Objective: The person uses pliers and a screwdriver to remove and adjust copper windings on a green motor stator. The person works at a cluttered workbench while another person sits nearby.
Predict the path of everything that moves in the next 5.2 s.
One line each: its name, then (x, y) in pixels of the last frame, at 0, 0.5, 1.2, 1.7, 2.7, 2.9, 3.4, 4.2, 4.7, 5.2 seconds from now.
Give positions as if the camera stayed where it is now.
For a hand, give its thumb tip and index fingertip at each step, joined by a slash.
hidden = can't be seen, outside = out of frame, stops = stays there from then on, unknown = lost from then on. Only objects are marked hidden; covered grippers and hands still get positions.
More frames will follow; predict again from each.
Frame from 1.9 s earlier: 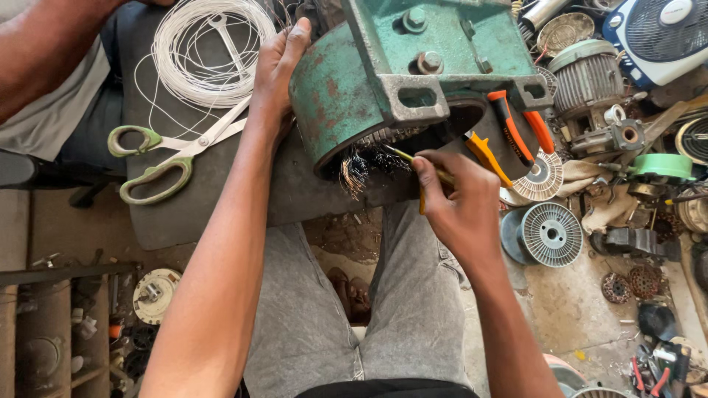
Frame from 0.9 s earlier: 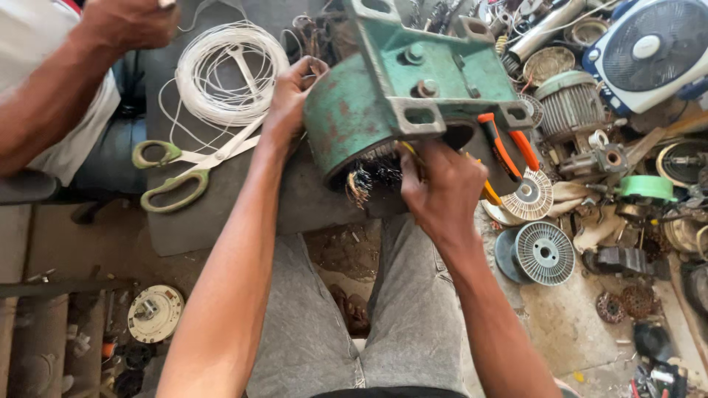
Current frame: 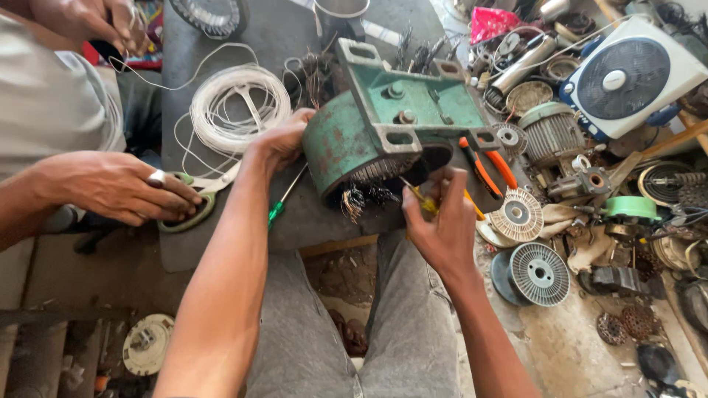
small yellow screwdriver: (421, 198) (420, 193) (410, 186) (414, 184) (406, 191) (410, 180) (397, 171) (417, 192) (412, 189) (411, 189)
left hand: (334, 127)/(335, 127) (316, 105)/(327, 107) (313, 106)/(324, 110) (312, 106)/(324, 112) (325, 110)/(331, 108) (335, 122)/(338, 109) (339, 138)/(343, 134) (333, 110)/(331, 101) stops
right hand: (409, 190)/(432, 183) (413, 193)/(414, 181) (406, 193)/(406, 179) (404, 195)/(402, 180) (398, 187)/(400, 181) (391, 180)/(400, 179) (389, 168)/(399, 168) (411, 191)/(411, 179) stops

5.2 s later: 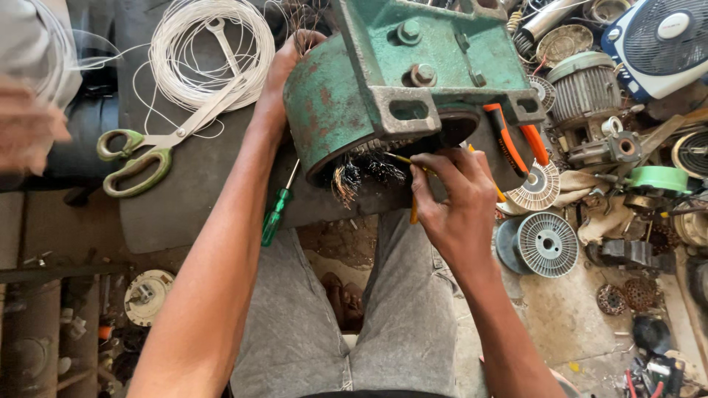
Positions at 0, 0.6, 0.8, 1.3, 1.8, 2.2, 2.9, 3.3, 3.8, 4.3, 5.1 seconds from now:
small yellow screwdriver: (420, 166) (414, 175) (416, 173) (417, 174) (417, 173) (414, 174) (424, 174) (424, 148) (437, 166) (420, 170) (418, 182)
green motor stator: (400, 84) (380, 78) (382, 79) (394, 82) (396, 82) (394, 82) (396, 82) (402, 77) (402, 79) (399, 81) (398, 85)
left hand: (325, 52)/(327, 47) (298, 38)/(314, 47) (298, 31)/(313, 44) (318, 51)/(322, 48) (321, 53)/(322, 49) (319, 51)/(321, 50) (320, 53)/(325, 49) (332, 85)/(338, 79) (330, 73)/(335, 61) (316, 52)/(325, 47) (315, 53)/(323, 53)
right hand: (415, 171)/(417, 157) (408, 171)/(413, 166) (406, 168)/(414, 163) (408, 168)/(416, 163) (408, 169)/(416, 163) (406, 169)/(413, 161) (393, 167)/(419, 163) (414, 135)/(428, 147) (422, 159)/(437, 161) (407, 166)/(415, 157) (405, 165)/(413, 171)

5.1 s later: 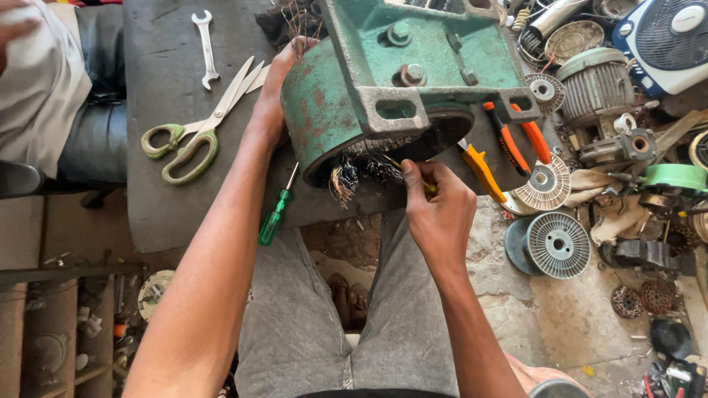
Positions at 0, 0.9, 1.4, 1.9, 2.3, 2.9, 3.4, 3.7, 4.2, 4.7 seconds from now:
small yellow screwdriver: (418, 181) (420, 168) (421, 160) (441, 149) (446, 155) (433, 162) (420, 175) (371, 151) (375, 173) (385, 195)
left hand: (316, 56)/(324, 56) (327, 55)/(330, 54) (328, 54)/(331, 57) (335, 55)/(333, 51) (350, 74)/(360, 55) (338, 99)/(348, 80) (333, 41)/(350, 43) (330, 77)/(341, 67) (326, 77)/(337, 72) (317, 47)/(322, 31)
right hand: (405, 165)/(414, 170) (457, 169)/(449, 182) (400, 147)/(406, 157) (424, 136)/(433, 152) (428, 126)/(435, 127) (414, 136)/(424, 132) (397, 155)/(410, 135) (364, 146)/(384, 131) (384, 159)/(384, 139) (393, 178)/(393, 150)

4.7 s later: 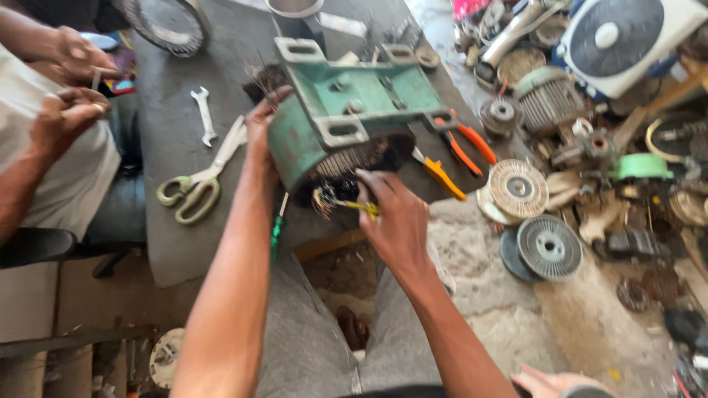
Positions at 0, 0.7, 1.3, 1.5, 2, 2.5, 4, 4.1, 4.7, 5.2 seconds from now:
small yellow screwdriver: (360, 207) (370, 213) (366, 214) (373, 211) (353, 179) (397, 213) (387, 190) (387, 189) (368, 172) (382, 157)
green motor stator: (352, 122) (355, 121) (355, 121) (352, 124) (341, 131) (342, 129) (360, 121) (361, 120) stops
left hand: (292, 103)/(294, 90) (251, 104)/(249, 96) (273, 18)/outside (307, 75)/(314, 51) (293, 131)/(298, 118) (294, 118)/(295, 101) (273, 121)/(286, 114) (273, 120)/(287, 117) (276, 120)/(289, 118) (293, 120)/(303, 113)
right hand: (364, 192)/(360, 170) (364, 192)/(361, 173) (362, 195)/(362, 172) (365, 192)/(364, 168) (361, 174)/(364, 159) (395, 188)/(391, 170) (381, 186)/(384, 184) (383, 186)/(383, 185) (352, 169)/(366, 171) (359, 160)/(372, 163)

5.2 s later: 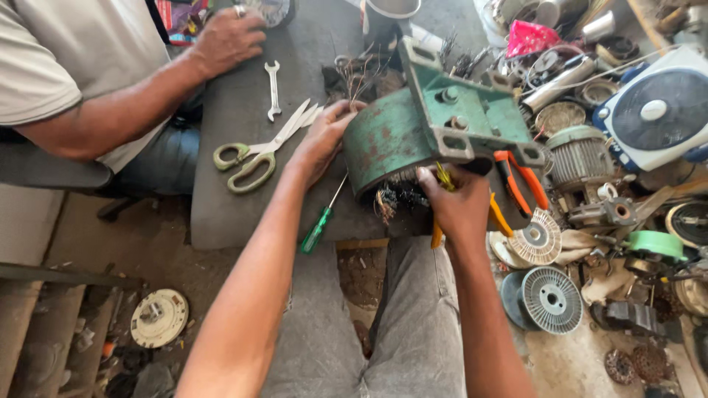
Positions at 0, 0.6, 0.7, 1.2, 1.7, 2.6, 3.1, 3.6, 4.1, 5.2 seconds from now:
small yellow screwdriver: (442, 175) (432, 177) (434, 177) (426, 176) (423, 182) (385, 329) (372, 323) (367, 321) (365, 322) (372, 320)
green motor stator: (436, 130) (434, 129) (433, 129) (435, 129) (433, 134) (407, 131) (407, 131) (405, 126) (379, 117) (373, 110)
left hand: (360, 116)/(370, 111) (374, 143)/(381, 140) (374, 145)/(381, 143) (374, 144)/(382, 140) (369, 147)/(378, 143) (355, 135)/(360, 126) (356, 133)/(361, 111) (354, 124)/(359, 120) (335, 107)/(336, 108) (327, 92)/(337, 96)
right hand: (420, 172)/(430, 178) (425, 171)/(431, 166) (425, 170)/(433, 165) (429, 178)/(438, 159) (427, 186)/(437, 177) (383, 306)/(386, 303) (372, 308)/(379, 313) (369, 309)/(377, 310) (370, 310)/(376, 311) (376, 307)/(382, 311)

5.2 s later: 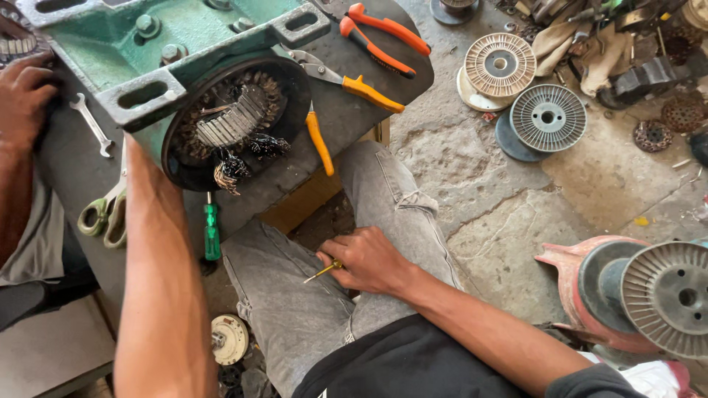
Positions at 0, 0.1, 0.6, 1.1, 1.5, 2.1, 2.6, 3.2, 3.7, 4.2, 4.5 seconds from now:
small yellow screwdriver: (326, 270) (326, 270) (327, 271) (329, 263) (316, 147) (297, 134) (306, 128) (282, 175) (274, 172) (299, 158) (308, 166)
green motor stator: (199, 72) (201, 70) (209, 76) (213, 73) (231, 68) (222, 66) (221, 72) (229, 68) (235, 67) (217, 64) (217, 64)
left hand: (148, 86)/(164, 81) (147, 88)/(166, 82) (176, 95)/(181, 91) (187, 93)/(196, 85) (179, 89)/(195, 89) (183, 101)/(193, 98) (185, 106)/(184, 108) (179, 94)/(193, 96) (187, 91)/(195, 92) (134, 86)/(142, 86) (191, 117)/(91, 72)
right hand: (323, 257)/(333, 257) (322, 258)/(332, 257) (321, 260)/(334, 260) (321, 253)/(332, 251) (312, 158)/(314, 142) (287, 135)/(286, 124) (285, 130)/(290, 121) (267, 165)/(272, 129) (265, 163)/(269, 134) (287, 158)/(267, 127) (298, 170)/(276, 133)

